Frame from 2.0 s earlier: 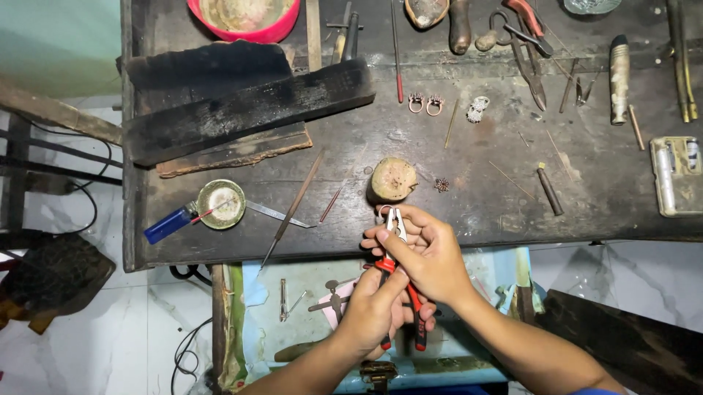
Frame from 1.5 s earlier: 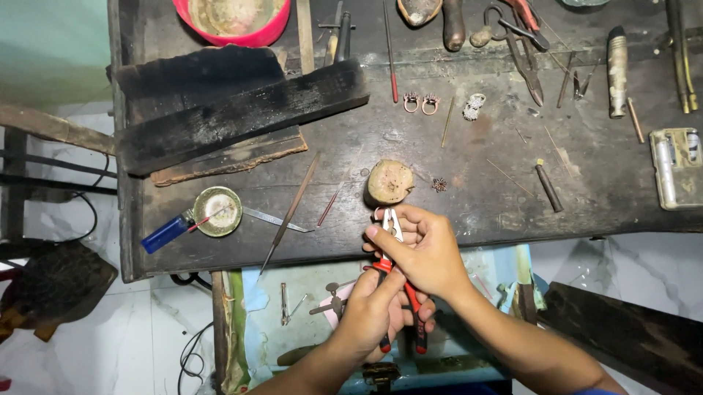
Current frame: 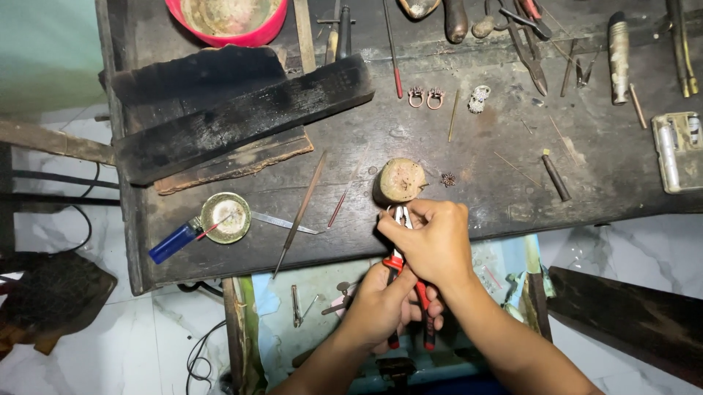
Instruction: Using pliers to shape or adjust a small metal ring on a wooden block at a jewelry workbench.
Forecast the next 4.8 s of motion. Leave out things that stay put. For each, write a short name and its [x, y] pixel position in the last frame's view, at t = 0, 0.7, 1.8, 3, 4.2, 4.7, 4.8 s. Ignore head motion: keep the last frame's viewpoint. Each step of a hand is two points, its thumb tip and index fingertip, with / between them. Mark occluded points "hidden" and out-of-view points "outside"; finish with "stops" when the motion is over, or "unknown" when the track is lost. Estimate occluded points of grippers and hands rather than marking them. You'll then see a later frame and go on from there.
red-and-black combination pliers: [404, 263] [451, 305] [428, 300] [434, 309] [433, 304] stops
small copper ring band: [390, 213] [466, 233] [442, 211] [435, 237] [424, 250] stops
left hand: [420, 262]/[430, 294] [463, 327]/[481, 304] [434, 326]/[472, 299] [448, 333]/[477, 302] [446, 323]/[470, 300] stops
right hand: [386, 216]/[417, 240] [500, 241]/[461, 207] [448, 223]/[435, 194] [459, 244]/[436, 211] [447, 254]/[417, 233] stops

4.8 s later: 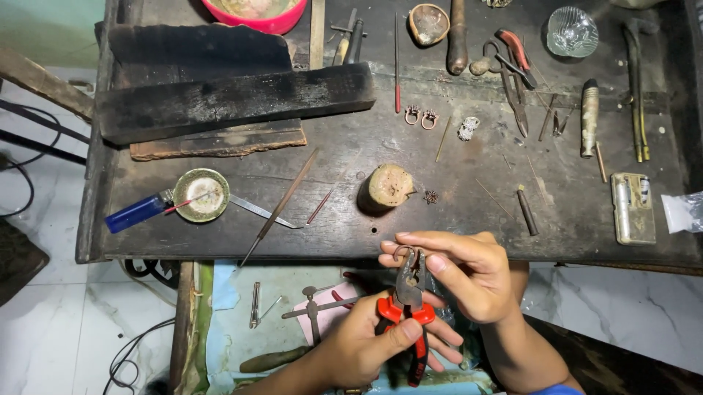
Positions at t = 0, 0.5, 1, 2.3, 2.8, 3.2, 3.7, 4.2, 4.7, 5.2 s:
red-and-black combination pliers: [406, 308] [406, 307] [404, 304] [403, 301] [408, 303] [409, 306] [409, 305] [406, 308] [399, 300] [384, 276]
small copper ring band: [404, 256] [402, 254] [399, 251] [401, 248] [408, 249] [410, 252] [409, 251] [406, 256] [396, 246] [376, 223]
left hand: [419, 325]/[442, 312] [420, 324]/[441, 311] [420, 322]/[439, 311] [417, 318]/[433, 309] [422, 320]/[438, 308] [424, 319]/[438, 309] [425, 318]/[439, 311] [419, 323]/[441, 317] [412, 311]/[430, 305] [395, 278]/[413, 301]
right hand: [430, 256]/[401, 237] [427, 256]/[399, 235] [426, 254]/[396, 234] [424, 247]/[397, 227] [420, 240]/[412, 254] [418, 239]/[418, 255] [418, 239]/[420, 253] [436, 242]/[411, 250] [416, 247]/[397, 239] [368, 238]/[372, 253]

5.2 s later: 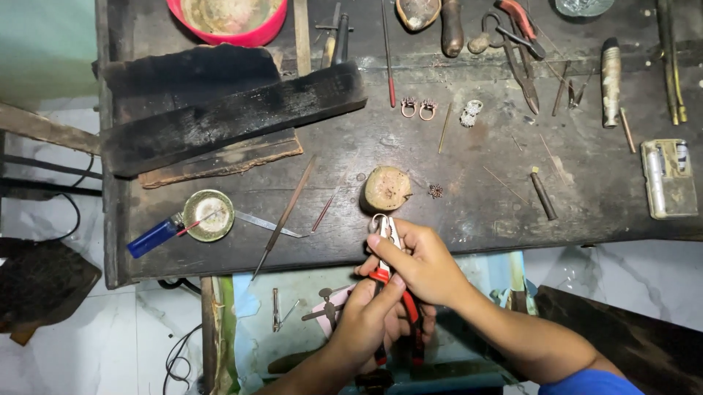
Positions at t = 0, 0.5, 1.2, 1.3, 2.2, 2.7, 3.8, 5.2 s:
red-and-black combination pliers: [392, 274] [392, 272] [389, 272] [389, 273] [409, 304] [419, 310] [422, 324] hidden
small copper ring band: [379, 223] [378, 222] [378, 220] [378, 220] [415, 254] [422, 253] [429, 241] [420, 240]
left hand: [403, 277]/[424, 297] [403, 274]/[417, 292] [400, 266]/[413, 290] [400, 265]/[412, 293] [423, 317]/[432, 336] [432, 330]/[456, 303] [406, 334]/[421, 311] [417, 295]/[417, 276]
right hand: [371, 240]/[376, 254] [374, 233]/[376, 248] [372, 227]/[365, 267] [372, 226]/[365, 263] [411, 273]/[401, 228] [447, 263]/[406, 224] [432, 246]/[428, 229] [412, 257]/[432, 229]

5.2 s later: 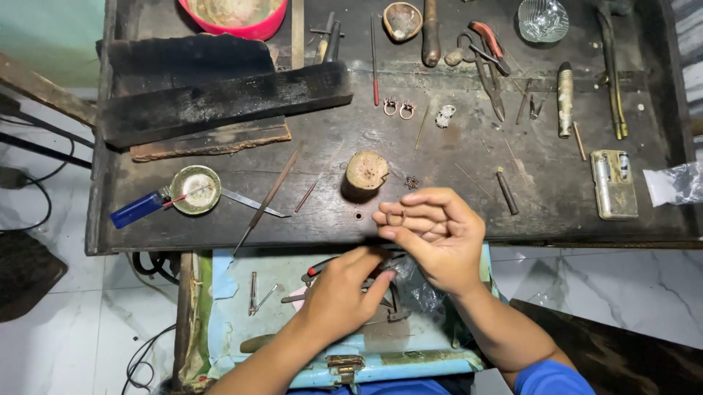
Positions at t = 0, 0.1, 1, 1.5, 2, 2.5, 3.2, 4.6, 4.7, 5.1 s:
small copper ring band: [394, 217] [390, 213] [333, 214] [358, 241] [361, 245] [362, 242] [364, 242] [362, 225] [360, 228] [369, 220]
small dark pronged ring setting: [411, 182] [411, 182] [412, 178] [385, 230] [385, 240] [380, 238] [381, 239] hidden hidden hidden
left hand: [390, 274]/[391, 258] [387, 265]/[387, 258] [330, 208]/[328, 204] [350, 239]/[348, 232] [353, 244]/[353, 238] [354, 242]/[354, 236] [355, 239]/[356, 233] [350, 226]/[349, 207] [352, 229]/[351, 212] [347, 230]/[364, 204]
right hand: [386, 232]/[405, 206] [383, 232]/[402, 199] [418, 182]/[413, 160] [381, 239]/[389, 228] [377, 248]/[384, 237] [376, 247]/[382, 236] [376, 245]/[382, 236] [367, 245]/[364, 205] [361, 243]/[356, 221] [359, 228]/[373, 213]

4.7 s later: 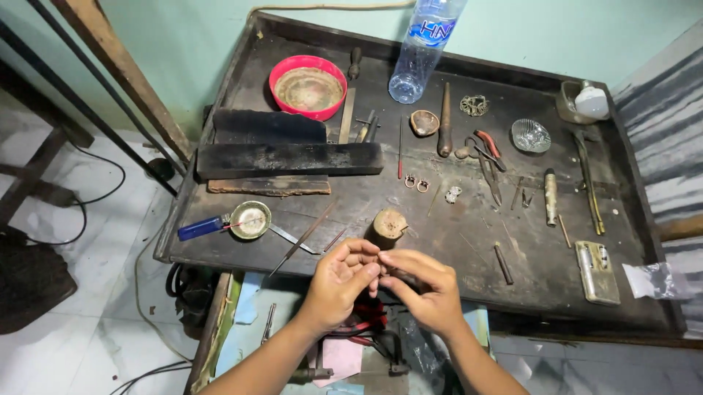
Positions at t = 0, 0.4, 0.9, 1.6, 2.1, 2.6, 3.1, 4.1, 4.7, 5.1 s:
small copper ring band: [383, 267] [392, 261] [392, 263] [391, 263] [392, 266] [392, 263] [392, 271] [390, 277] [407, 273] [416, 278]
left hand: [377, 267]/[377, 254] [374, 266]/[388, 249] [375, 263]/[387, 248] [373, 262]/[388, 249] [374, 266]/[388, 250] [375, 269]/[384, 255] [378, 270]/[390, 254] [376, 275]/[392, 253] [400, 295]/[399, 259] [408, 279]/[399, 242]
right hand: [383, 279]/[383, 259] [383, 267]/[395, 256] [383, 277]/[401, 249] [385, 276]/[401, 254] [388, 274]/[400, 256] [389, 270]/[399, 258] [389, 273]/[395, 258] [387, 277]/[399, 274] [404, 271]/[419, 292] [407, 288]/[411, 263]

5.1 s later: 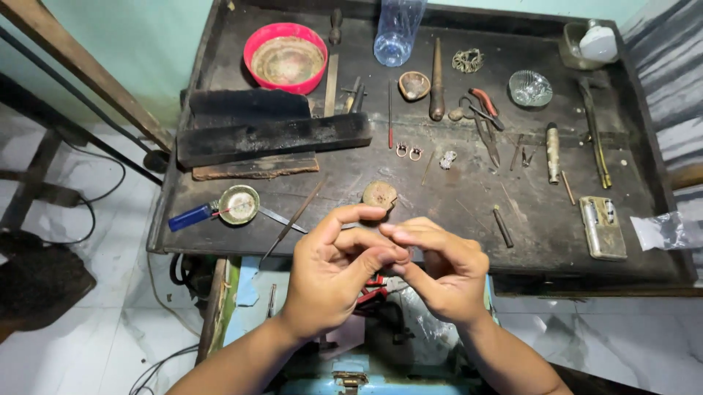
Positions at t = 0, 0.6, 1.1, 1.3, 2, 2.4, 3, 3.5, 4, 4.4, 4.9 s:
red-and-black combination pliers: [376, 285] [376, 285] [376, 285] [376, 285] [376, 285] [376, 285] [376, 285] [376, 285] [374, 286] [371, 269] [352, 282]
small copper ring band: [401, 253] [405, 250] [401, 249] [401, 250] [390, 237] [390, 233] [390, 237] [389, 230] [411, 212] [418, 218] [387, 268]
left hand: [391, 255]/[381, 217] [396, 259]/[392, 225] [391, 257]/[388, 227] [387, 256]/[388, 227] [377, 245]/[378, 217] [376, 242]/[377, 213] [377, 243]/[376, 212] [372, 236]/[366, 212] [364, 309]/[366, 283] [383, 292]/[385, 293] [374, 295]/[380, 275]
right hand: [393, 264]/[396, 238] [397, 260]/[408, 232] [395, 260]/[400, 236] [394, 257]/[399, 238] [382, 246]/[387, 230] [382, 242]/[386, 221] [383, 241]/[388, 222] [389, 234]/[386, 215] [406, 222]/[404, 196] [418, 226]/[412, 210] [389, 267]/[388, 226]

